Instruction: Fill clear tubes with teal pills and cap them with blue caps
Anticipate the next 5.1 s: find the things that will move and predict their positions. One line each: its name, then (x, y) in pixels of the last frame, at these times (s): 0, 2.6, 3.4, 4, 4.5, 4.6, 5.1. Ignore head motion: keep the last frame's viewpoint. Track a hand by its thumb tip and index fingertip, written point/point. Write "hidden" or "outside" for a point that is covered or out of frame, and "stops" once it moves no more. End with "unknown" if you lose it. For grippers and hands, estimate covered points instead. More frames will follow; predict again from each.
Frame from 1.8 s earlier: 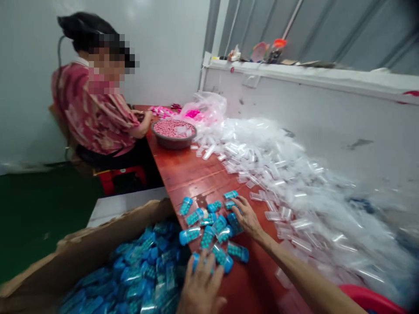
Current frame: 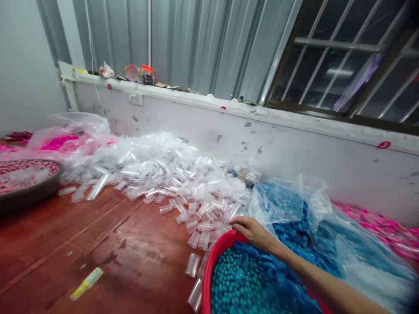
red basin of teal pills: (262, 286) outside stops
handful of empty clear tubes: hidden (235, 209) (245, 240) (238, 246) (247, 251) (247, 253) (238, 262)
right hand: (233, 224)/(227, 227) (247, 205)/(242, 203) (253, 239)/(248, 236) (254, 234)/(254, 236) (273, 252)/(269, 256) (271, 257)/(271, 264) (272, 243)/(268, 242)

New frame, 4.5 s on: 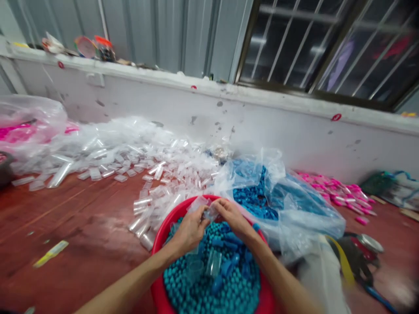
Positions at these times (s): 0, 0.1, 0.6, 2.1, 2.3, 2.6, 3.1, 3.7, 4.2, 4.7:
handful of empty clear tubes: (202, 212) (202, 214) (193, 222) stops
clear pill tube: hidden hidden (199, 279) (209, 267) (218, 266) (221, 258) (218, 260) (212, 263) (208, 265) (210, 258)
blue cap: hidden hidden hidden hidden (231, 253) (238, 246) (223, 247) (218, 249) (213, 252) (214, 247)
left hand: (209, 219)/(212, 214) (209, 227)/(213, 224) (201, 277)/(207, 272) (220, 268)/(216, 267) (231, 259)/(228, 263) (232, 257)/(230, 252) (227, 256)/(226, 254) (220, 253)/(215, 237) (214, 253)/(214, 246) (213, 251)/(213, 236)
right hand: (213, 205)/(212, 210) (211, 209)/(213, 215) (217, 200)/(216, 201) (235, 249)/(234, 252) (234, 262)/(233, 259) (238, 246)/(236, 249) (230, 249)/(221, 244) (224, 251)/(217, 262) (221, 259)/(217, 269) (204, 285)/(214, 232)

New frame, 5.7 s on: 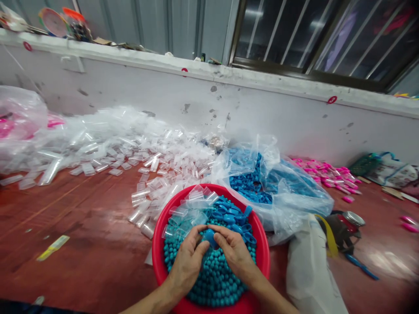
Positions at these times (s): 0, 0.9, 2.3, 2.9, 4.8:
clear pill tube: (206, 247) (207, 252) hidden (73, 300) (73, 300)
blue cap: (209, 235) (209, 240) hidden (87, 286) (87, 286)
right hand: (213, 234)/(205, 227) (214, 239)/(208, 240) (247, 238)/(242, 244) (230, 245)/(227, 240) (226, 234)/(222, 231)

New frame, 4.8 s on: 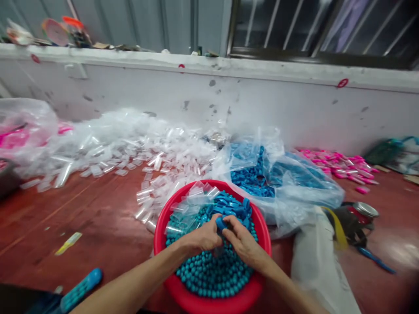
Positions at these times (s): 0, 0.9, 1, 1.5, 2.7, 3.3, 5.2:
clear pill tube: hidden (221, 239) (219, 237) (214, 241) (222, 240) (211, 247) (96, 254)
blue cap: (221, 224) (237, 230) (236, 228) (221, 234) (231, 231) (213, 239) (92, 242)
right hand: (225, 229)/(221, 225) (235, 230)/(230, 226) (235, 230)/(230, 224) (226, 234)/(217, 229) (235, 230)/(229, 230) (223, 240)/(218, 248) (212, 235)/(205, 225)

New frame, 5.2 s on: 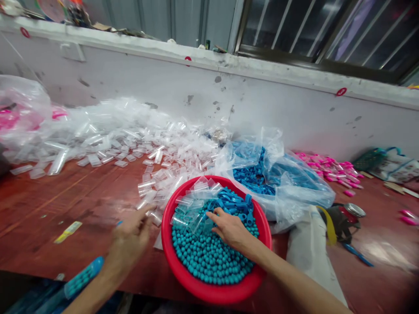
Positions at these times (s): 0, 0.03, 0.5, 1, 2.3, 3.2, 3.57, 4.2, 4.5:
clear pill tube: (204, 224) (204, 224) (207, 235) (219, 233) (209, 235) (205, 236) (208, 234) (212, 242) (201, 236)
blue cap: hidden hidden hidden (232, 218) (222, 224) (207, 225) (211, 225) (212, 229) (202, 226)
left hand: (155, 219)/(156, 209) (164, 220)/(166, 211) (217, 231)/(214, 243) (231, 222)/(229, 225) (213, 230)/(210, 228) (209, 227)/(211, 220) (211, 227)/(212, 221) (215, 231)/(217, 226) (200, 230)/(203, 222)
right hand: (216, 227)/(209, 218) (215, 227)/(207, 220) (217, 252)/(213, 252) (238, 222)/(233, 222) (223, 228)/(216, 228) (214, 231)/(211, 239) (218, 218)/(218, 210) (203, 257)/(210, 222) (205, 258)/(209, 217)

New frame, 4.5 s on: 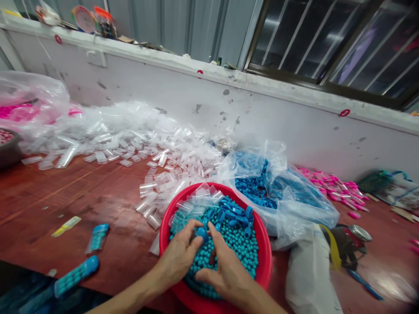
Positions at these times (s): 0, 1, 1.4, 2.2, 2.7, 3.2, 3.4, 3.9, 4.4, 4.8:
clear pill tube: (200, 243) (110, 246) stops
blue cap: (202, 233) (121, 235) stops
clear pill tube: hidden (202, 228) (209, 249) (204, 245) (203, 236) (200, 236) (202, 236) (202, 236) (204, 237) (205, 239)
blue cap: hidden hidden hidden hidden (212, 215) (213, 228) (214, 219) (206, 225) stops
left hand: (200, 236)/(203, 229) (188, 231)/(192, 226) (190, 225)/(191, 223) (206, 227)/(204, 229) (207, 227)/(204, 228) (204, 229)/(205, 227) (207, 228)/(207, 226) (208, 228)/(207, 219) (212, 230)/(211, 224) (210, 230)/(211, 219)
right hand: (203, 267)/(209, 225) (206, 233)/(207, 230) (210, 251)/(217, 258) (214, 249)/(217, 260) (214, 222)/(214, 217) (219, 231)/(212, 228) (221, 224)/(215, 220) (212, 229)/(207, 235) (215, 224)/(213, 210) (196, 255)/(206, 216)

